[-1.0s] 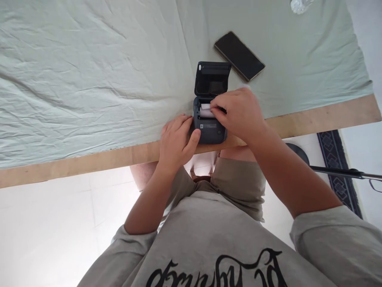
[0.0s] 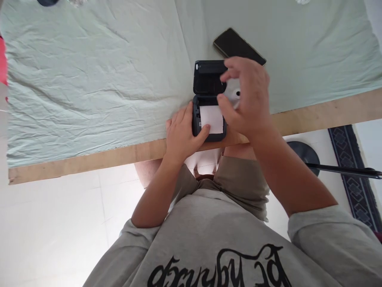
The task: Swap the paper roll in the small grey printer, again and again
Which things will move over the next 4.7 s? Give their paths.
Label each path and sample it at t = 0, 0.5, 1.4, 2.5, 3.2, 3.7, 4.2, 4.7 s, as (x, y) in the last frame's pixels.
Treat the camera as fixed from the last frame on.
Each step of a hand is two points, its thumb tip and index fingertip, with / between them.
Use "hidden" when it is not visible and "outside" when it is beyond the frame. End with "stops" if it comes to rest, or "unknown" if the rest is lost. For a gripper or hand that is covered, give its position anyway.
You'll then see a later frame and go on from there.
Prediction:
thin paper roll with wide black core: (211, 114) (212, 114) (210, 123) (210, 123) (210, 123) (210, 123) (210, 123) (210, 112)
left hand: (208, 125)/(195, 103) (209, 124)/(195, 103) (204, 123)/(202, 106) (212, 142)/(191, 110) (212, 145)/(193, 110) (204, 130)/(194, 114) (204, 130)/(196, 117) (190, 131)/(196, 117)
right hand: (221, 100)/(220, 71) (226, 87)/(226, 61) (218, 110)/(237, 125) (226, 111)/(236, 124) (216, 116)/(231, 123) (221, 116)/(231, 119) (217, 100)/(218, 98) (214, 112)/(208, 105)

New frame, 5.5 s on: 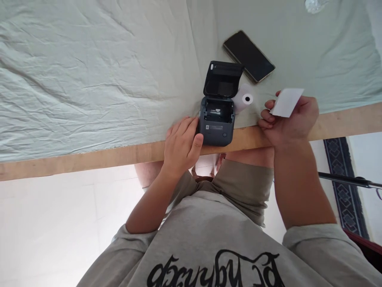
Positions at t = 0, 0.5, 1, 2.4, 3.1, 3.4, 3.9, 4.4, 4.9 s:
thin paper roll with wide black core: (285, 104) (283, 99) (267, 94) stops
thick white paper roll with small core: (245, 101) (245, 101) (245, 101) (245, 112) (242, 113) (245, 112) (244, 114) (243, 112) (225, 102)
left hand: (204, 134)/(201, 118) (205, 133)/(202, 118) (205, 133)/(202, 118) (213, 144)/(209, 117) (216, 145)/(206, 120) (215, 145)/(207, 119) (215, 146)/(207, 119) (215, 146)/(207, 119) (218, 147)/(205, 115)
right hand: (292, 94)/(277, 100) (273, 92)/(276, 100) (258, 106)/(272, 85) (239, 123)/(238, 108) (235, 122)/(237, 108) (240, 122)/(240, 103) (237, 122)/(239, 105) (237, 121)/(241, 100) (223, 109)/(219, 101)

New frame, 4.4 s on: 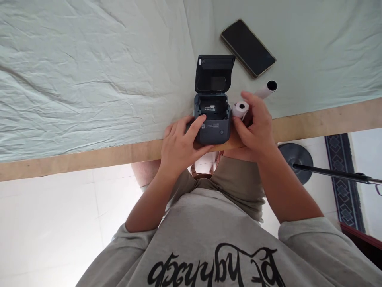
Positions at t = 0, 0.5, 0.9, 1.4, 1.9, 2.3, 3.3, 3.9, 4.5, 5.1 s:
thick white paper roll with small core: (240, 109) (221, 99) (215, 107) (214, 111) (212, 105) (212, 108) (212, 114) (213, 116) (215, 126) (214, 126)
left hand: (212, 145)/(203, 117) (214, 146)/(201, 113) (215, 145)/(201, 113) (207, 116)/(200, 98) (208, 118)/(200, 97) (207, 119)/(199, 98) (192, 114)/(201, 98) (213, 125)/(196, 95) (211, 125)/(205, 101) (209, 124)/(207, 107)
right hand: (235, 119)/(238, 97) (219, 107)/(215, 98) (216, 108)/(215, 109) (221, 126)/(219, 131) (221, 112)/(216, 96) (212, 113)/(210, 103) (215, 125)/(213, 126) (226, 93)/(235, 59) (213, 106)/(215, 93) (214, 107)/(212, 97)

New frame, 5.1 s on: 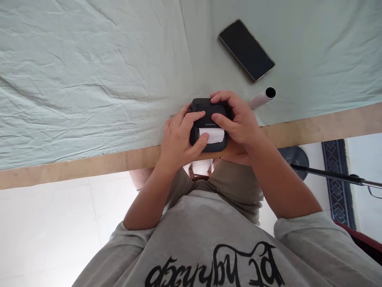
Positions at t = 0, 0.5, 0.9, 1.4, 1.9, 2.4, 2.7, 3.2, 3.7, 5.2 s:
thick white paper roll with small core: (211, 134) (211, 134) (210, 134) (209, 134) (211, 133) (211, 121) (211, 121) (211, 120) (252, 105) (237, 104)
left hand: (206, 133)/(204, 114) (212, 145)/(191, 109) (214, 156)/(193, 112) (212, 154)/(194, 113) (213, 149)/(193, 114) (209, 144)/(192, 116) (207, 144)/(191, 116) (201, 142)/(192, 117) stops
right hand: (211, 116)/(209, 104) (223, 109)/(215, 101) (224, 109)/(212, 102) (220, 109)/(215, 95) (220, 115)/(219, 97) (221, 104)/(220, 94) (211, 113)/(214, 114) (214, 122)/(207, 113) (237, 108)/(243, 101) (256, 105)/(259, 88)

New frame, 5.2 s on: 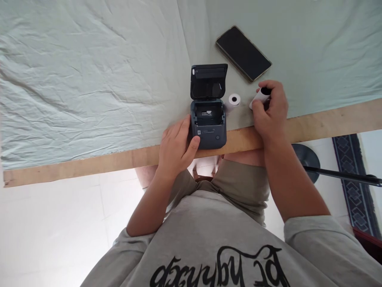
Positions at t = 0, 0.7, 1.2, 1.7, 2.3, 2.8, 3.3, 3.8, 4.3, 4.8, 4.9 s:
thin paper roll with wide black core: (260, 97) (246, 99) (209, 108) (208, 120) (210, 122) (210, 130) stops
left hand: (200, 136)/(193, 116) (200, 136)/(193, 116) (200, 137)/(191, 117) (203, 126)/(192, 109) (205, 132)/(192, 111) (212, 136)/(204, 111) (210, 135)/(204, 115) (213, 143)/(193, 108) (210, 151)/(193, 114) (212, 148)/(194, 114) (208, 141)/(193, 114)
right hand: (254, 103)/(256, 86) (240, 106)/(246, 93) (215, 111)/(209, 110) (212, 131)/(211, 136) (230, 98)/(233, 77) (219, 110)/(236, 126) (218, 116)/(241, 126) (222, 122)/(231, 133) (222, 114)/(232, 129) (213, 122)/(230, 129) (214, 121)/(231, 126)

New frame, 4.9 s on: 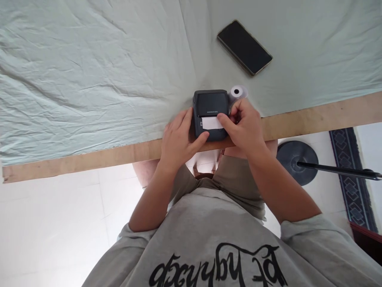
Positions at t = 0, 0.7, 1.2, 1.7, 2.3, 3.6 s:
thin paper roll with wide black core: (211, 122) (209, 112) (233, 92) (249, 92) (268, 91) (268, 91)
thick white paper roll with small core: (236, 94) (236, 94) (236, 94) (236, 94) (236, 94) (215, 97)
right hand: (216, 114)/(233, 118) (213, 112)/(207, 107) (237, 98)/(244, 79) unknown

